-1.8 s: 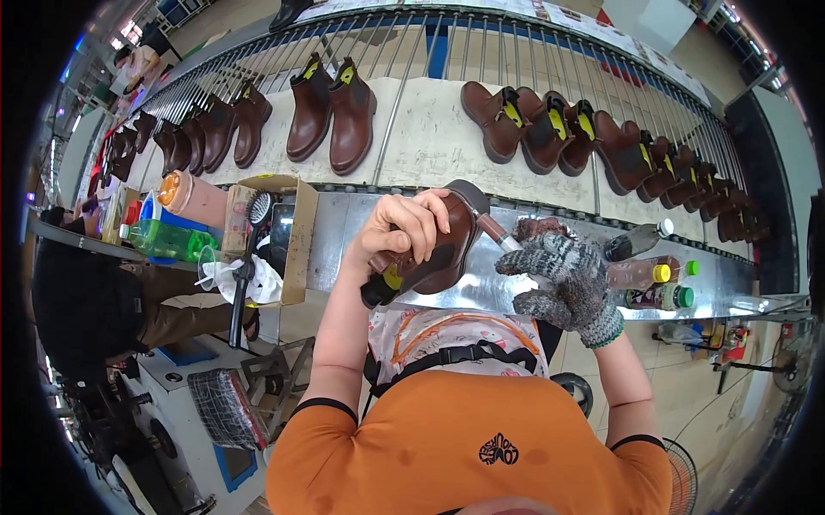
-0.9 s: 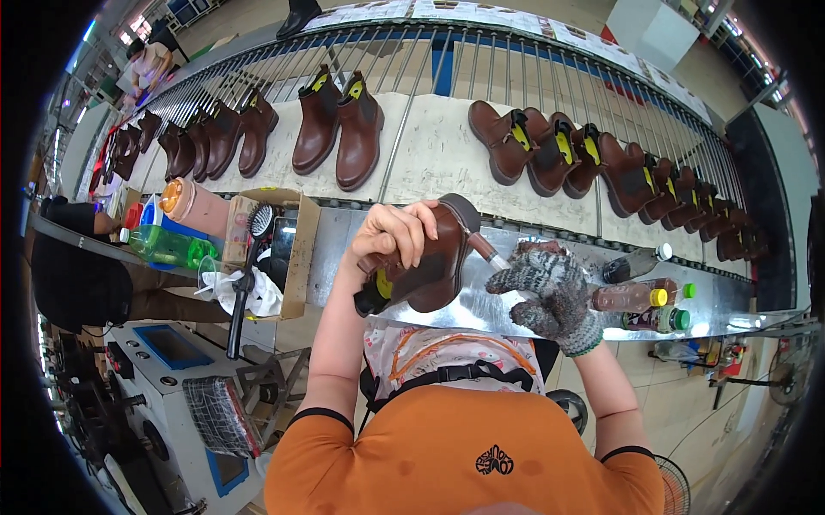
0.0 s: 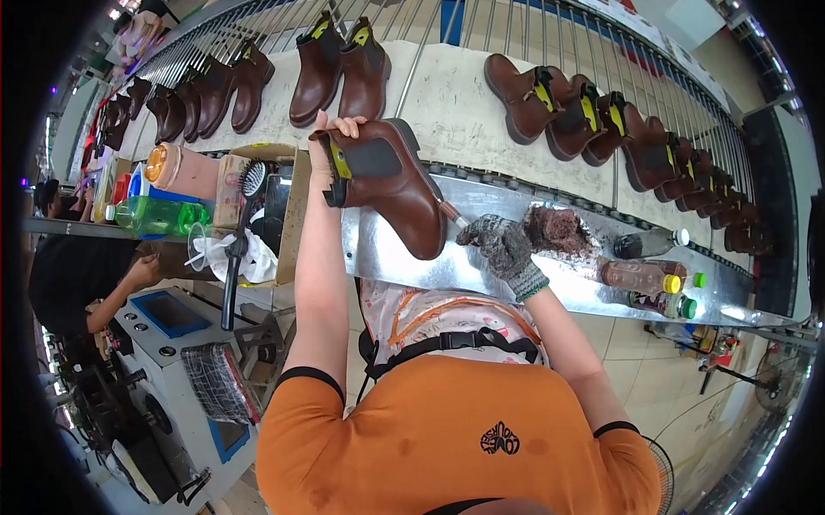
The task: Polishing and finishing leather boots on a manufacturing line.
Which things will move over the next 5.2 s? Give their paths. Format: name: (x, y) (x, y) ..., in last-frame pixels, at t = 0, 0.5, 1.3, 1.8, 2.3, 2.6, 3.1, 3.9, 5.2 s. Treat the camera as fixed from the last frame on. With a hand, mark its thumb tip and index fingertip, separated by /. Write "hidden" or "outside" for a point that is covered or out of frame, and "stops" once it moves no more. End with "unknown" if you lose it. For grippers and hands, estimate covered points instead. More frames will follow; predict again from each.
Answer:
brown leather ankle boot: (389, 180) (395, 182) (399, 195) (425, 222) (430, 224) (435, 225) (441, 217) (449, 102) (487, 96)
small polish brush: (455, 216) (470, 233) (503, 235) (491, 219) (479, 245) (491, 273) (505, 285) (547, 261) (556, 264)
left hand: (320, 109)/(346, 135) (314, 105)/(349, 121) (351, 160)/(332, 148) (402, 252)/(375, 236) (423, 279)/(403, 257) (435, 274)/(416, 254) (431, 251)/(425, 243) (448, 113)/(439, 103) (401, 89)/(372, 86)
right hand: (476, 238)/(463, 240) (479, 246)/(475, 246) (518, 234)/(507, 241) (506, 229)/(487, 230) (497, 252)/(481, 254) (501, 297)/(498, 293) (521, 325)/(509, 313) (539, 273)/(540, 264) (530, 210)/(536, 191)

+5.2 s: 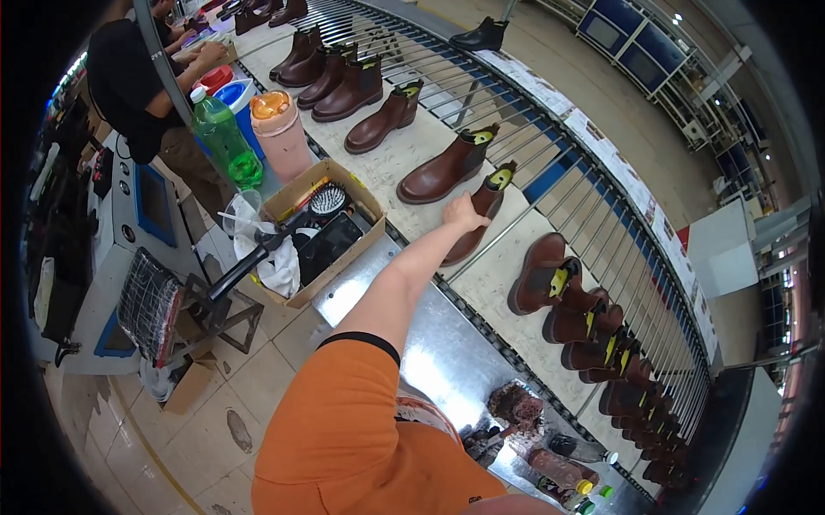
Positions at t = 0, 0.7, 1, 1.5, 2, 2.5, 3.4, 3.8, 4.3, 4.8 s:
brown leather ankle boot: (480, 212) (428, 335) (424, 350) (423, 351) (455, 379) (462, 391) (464, 396) (451, 373) (428, 314) (421, 304)
small polish brush: (503, 434) (502, 431) (501, 433) (505, 448) (503, 432) (516, 423) (504, 399) (490, 381) (452, 364) (450, 376)
left hand: (488, 224)/(468, 201) (440, 346)/(417, 315) (448, 286)/(453, 275) (481, 270)/(474, 301) (440, 334)/(435, 349) (437, 357)/(437, 368) (442, 371)/(438, 377) (430, 322)/(429, 343) (412, 227)/(415, 263) (406, 206)/(414, 232)
right hand: (510, 383)/(524, 371) (502, 408)/(521, 394) (504, 415)/(525, 401) (501, 428)/(526, 415) (479, 445)/(508, 432) (499, 448)/(500, 439) (488, 445)/(496, 422) (477, 420)/(475, 407) (459, 387)/(446, 385) (447, 395)/(447, 391)

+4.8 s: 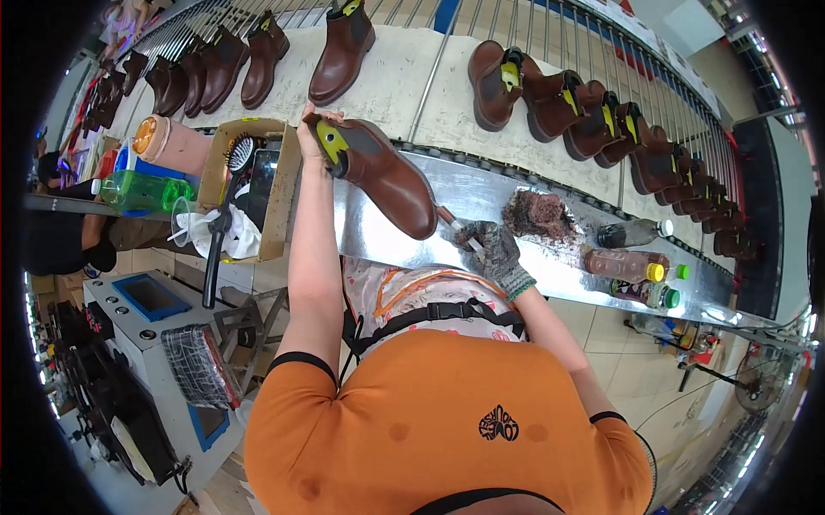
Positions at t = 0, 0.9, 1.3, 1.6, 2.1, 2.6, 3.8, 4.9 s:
brown leather ankle boot: (380, 174) (390, 190) (411, 211) (417, 212) (424, 209) (429, 202) (411, 203) (461, 76)
small polish brush: (454, 223) (489, 214) (476, 201) (463, 216) (486, 257) (494, 266) (536, 257) (531, 257)
left hand: (305, 103)/(327, 118) (349, 167)/(328, 167) (384, 231)/(369, 222) (402, 253)/(395, 243) (419, 248)/(411, 241) (410, 225)/(415, 225) (378, 239)/(385, 227) (422, 94)/(401, 68)
right hand: (463, 243)/(460, 240) (500, 219)/(484, 225) (481, 218)/(470, 216) (474, 234)/(463, 231) (500, 279)/(495, 277) (511, 304)/(498, 297) (520, 267)/(541, 252) (513, 264)/(527, 255)

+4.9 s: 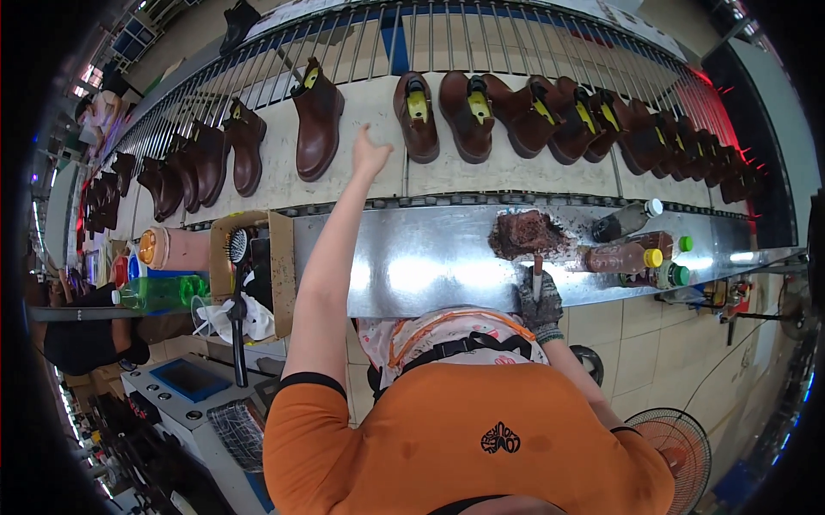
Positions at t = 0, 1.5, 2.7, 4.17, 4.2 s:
brown leather ankle boot: (317, 122) (383, 241) (383, 290) (370, 280) (368, 277)
small polish brush: (538, 274) (537, 272) (541, 263) (443, 252) (441, 252)
left hand: (389, 145)/(363, 125) (391, 245)/(361, 233) (330, 283)/(370, 284) (305, 263)/(348, 272) (300, 257)/(345, 268)
right hand: (521, 286)/(534, 273) (518, 286)/(527, 273) (534, 299)/(539, 279) (469, 298)/(457, 287) (463, 293)/(453, 285)

